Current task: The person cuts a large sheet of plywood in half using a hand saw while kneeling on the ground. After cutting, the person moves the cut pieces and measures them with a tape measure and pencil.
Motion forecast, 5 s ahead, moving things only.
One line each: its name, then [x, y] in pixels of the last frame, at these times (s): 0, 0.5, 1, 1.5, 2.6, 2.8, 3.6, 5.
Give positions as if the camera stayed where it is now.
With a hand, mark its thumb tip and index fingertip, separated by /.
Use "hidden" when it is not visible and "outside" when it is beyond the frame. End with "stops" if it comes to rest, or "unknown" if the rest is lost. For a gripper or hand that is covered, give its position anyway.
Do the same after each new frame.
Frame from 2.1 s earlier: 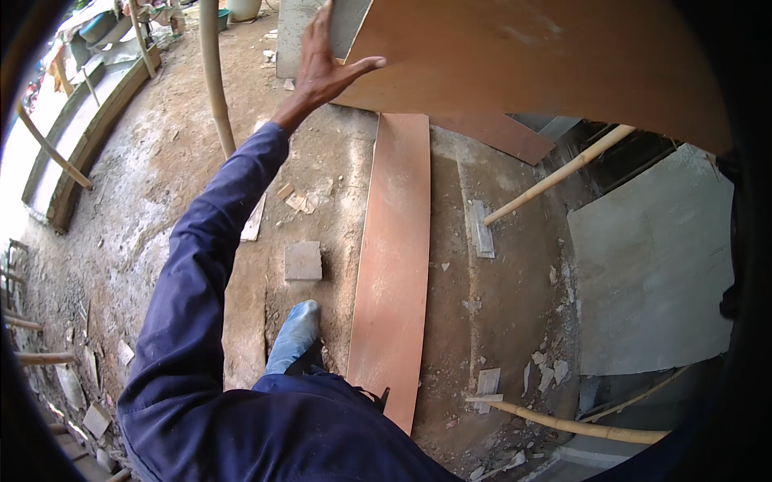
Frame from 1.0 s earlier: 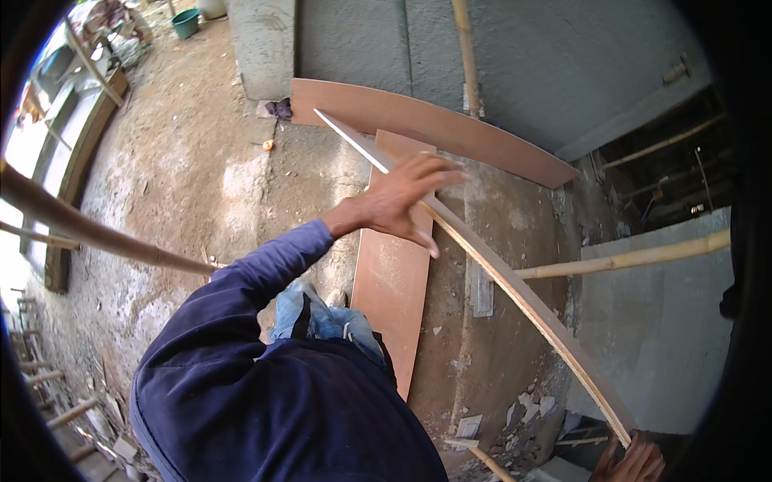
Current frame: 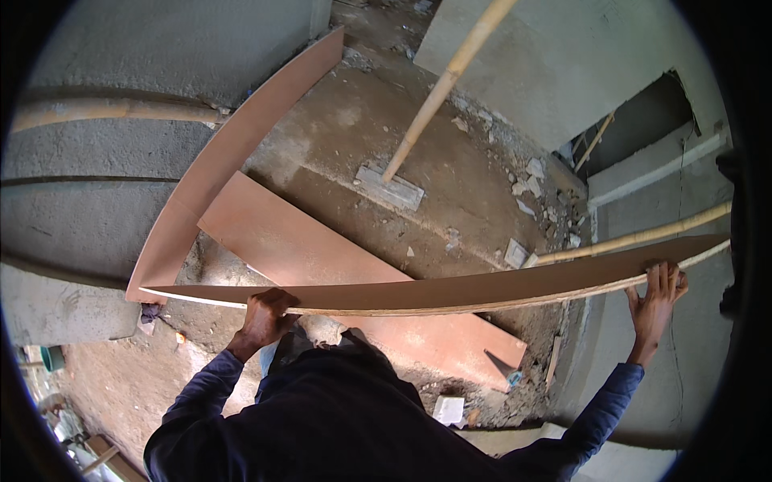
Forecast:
long orange-brown plywood strip: [458, 295] [456, 273] [458, 233] [498, 192] [548, 161] [561, 150] [566, 122] [495, 118]
left hand: [294, 320]/[295, 303] [296, 320]/[292, 315] [330, 284]/[321, 278] [423, 215]/[422, 208] [545, 157]/[544, 150] [554, 151]/[553, 144] [567, 120]/[566, 118] [526, 141]/[518, 131]
right hand: [628, 283]/[652, 268] [591, 252]/[612, 234] [566, 211]/[580, 194] [563, 170]/[568, 158] [582, 149]/[583, 144] [593, 139]/[593, 133] [605, 118]/[606, 116] [539, 136]/[538, 135]

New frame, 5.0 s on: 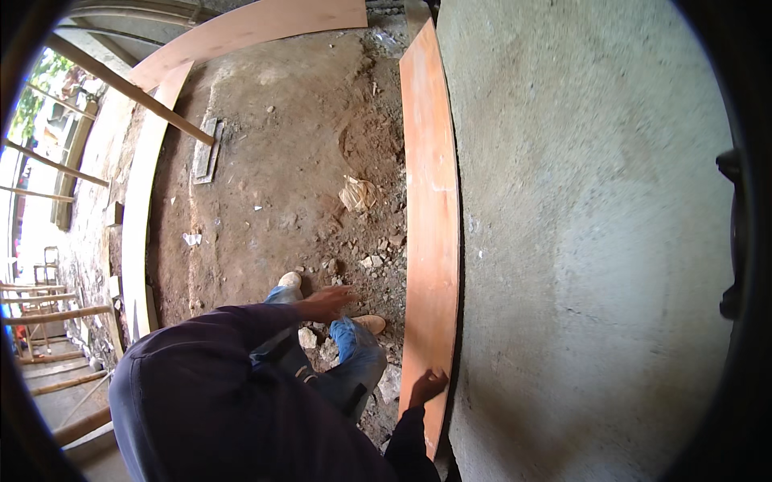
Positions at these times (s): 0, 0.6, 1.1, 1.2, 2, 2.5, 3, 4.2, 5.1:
long orange-brown plywood strip: [432, 259] [374, 237] stops
long pinkish plywood strip: [235, 30] [235, 30] [235, 30] [235, 30] [235, 30] [235, 30] [235, 30] [223, 28] [191, 43]
left hand: [342, 320]/[359, 296] [241, 255]/[250, 262] [205, 179]/[206, 185] [209, 179]/[210, 184] [209, 118]/[216, 128] [164, 87]/[168, 95] [169, 104]/[177, 112] [154, 71]/[156, 81] [165, 78]/[167, 86]
right hand: [429, 369]/[436, 368] [395, 246]/[403, 245] [314, 163]/[324, 171] [314, 157]/[324, 166] [259, 36]/[265, 38] [247, 34]/[252, 36] [225, 33]/[230, 28] [231, 43]/[233, 45] [237, 39]/[242, 37]

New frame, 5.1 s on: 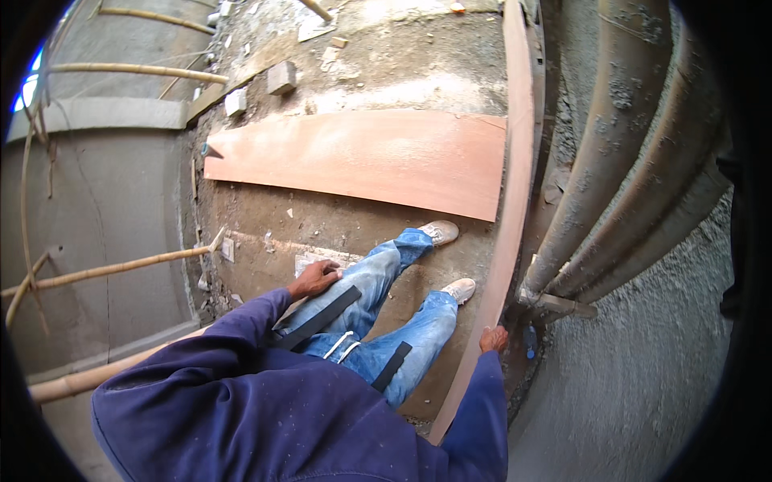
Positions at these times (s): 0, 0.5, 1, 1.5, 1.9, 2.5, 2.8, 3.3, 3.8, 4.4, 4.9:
long pinkish plywood strip: [507, 253] [519, 196] [504, 241] stops
left hand: [341, 275]/[339, 269] [364, 306]/[361, 300] [338, 274]/[341, 272] [310, 279]/[315, 281] [300, 276]/[312, 280] [226, 255]/[238, 249] [212, 248]/[223, 243] [205, 246]/[216, 250] [209, 242]/[218, 244] [196, 210]/[202, 213] [202, 169]/[202, 166]
right hand: [485, 329]/[493, 331] [499, 317]/[520, 306] [471, 235]/[484, 228] [371, 197]/[383, 187] [333, 198]/[341, 190] [259, 165]/[268, 157] [257, 166]/[267, 159] [229, 187]/[237, 185] [223, 189]/[230, 187] [212, 185]/[220, 183] [223, 222]/[227, 224]

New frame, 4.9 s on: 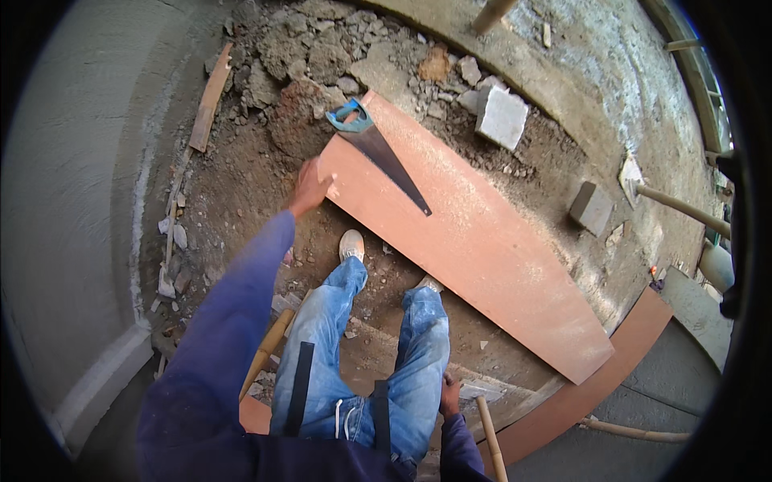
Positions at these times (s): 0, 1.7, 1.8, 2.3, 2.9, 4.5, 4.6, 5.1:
wider pinkish plywood strip: [470, 235] [495, 238] [496, 239] [488, 260] [505, 226] stops
hand saw with blue handle: [378, 151] [250, 245] [245, 274] [227, 343] [325, 298] [593, 396] [599, 402] [587, 402]
left hand: [332, 176]/[319, 157] [158, 282]/[151, 283] [166, 293]/[163, 293] [173, 326]/[176, 333] [307, 309]/[299, 314] [585, 419]/[583, 412] [586, 426]/[591, 418] [575, 430]/[585, 423]
right hand: [439, 374]/[435, 370] [533, 262]/[521, 269] [535, 265]/[521, 273] [493, 287]/[484, 290] [473, 344]/[475, 340] [530, 416]/[519, 409] [559, 423]/[547, 411] [581, 408]/[577, 403]

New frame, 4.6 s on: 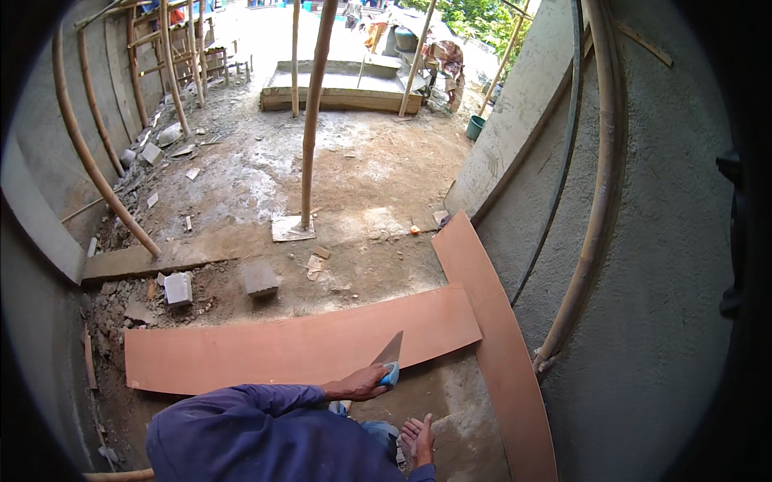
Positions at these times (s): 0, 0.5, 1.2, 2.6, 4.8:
hand saw with blue handle: [390, 359] [417, 370] [457, 429] hidden hidden
left hand: [389, 389]/[384, 379] [401, 404]/[411, 388] [312, 415]/[304, 412] [359, 404]/[351, 407] [355, 392]/[349, 395]
right hand: [428, 416]/[409, 421] [412, 383]/[405, 384] [442, 440]/[436, 445] [469, 412]/[466, 413] [570, 206]/[566, 190]

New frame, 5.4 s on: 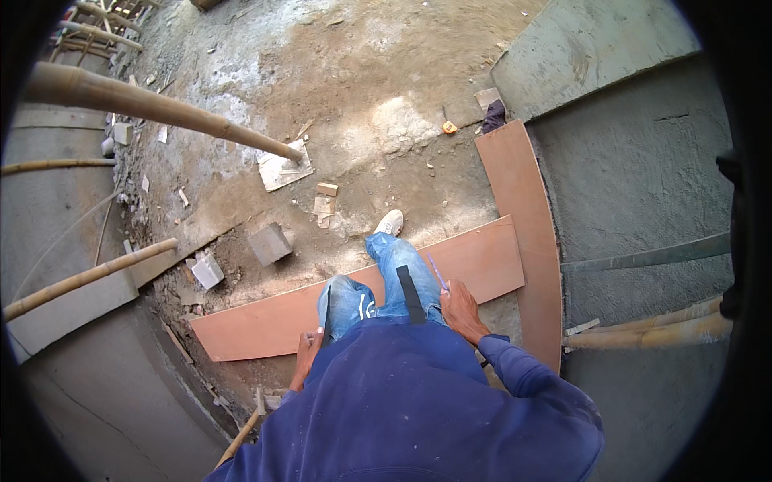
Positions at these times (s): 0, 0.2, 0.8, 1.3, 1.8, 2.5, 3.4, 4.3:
purple pencil: [438, 272] [447, 265] [436, 301] [414, 270] [397, 198] [374, 109] outside outside
dark purple cap: [493, 117] [493, 117] [493, 117] [493, 117] [493, 117] [493, 117] [527, 52] hidden
left hand: [318, 329]/[317, 335] [302, 286]/[302, 298] [411, 155]/[385, 152] [456, 175]/[433, 168] [508, 106]/[507, 128] [374, 112]/[371, 113] [530, 0]/[525, 7] outside
right hand: [443, 295]/[446, 292] [444, 284]/[446, 287] [416, 301]/[408, 298] [411, 255]/[413, 256] [506, 114]/[505, 115] [474, 127]/[479, 126] [581, 22]/[577, 13] unknown

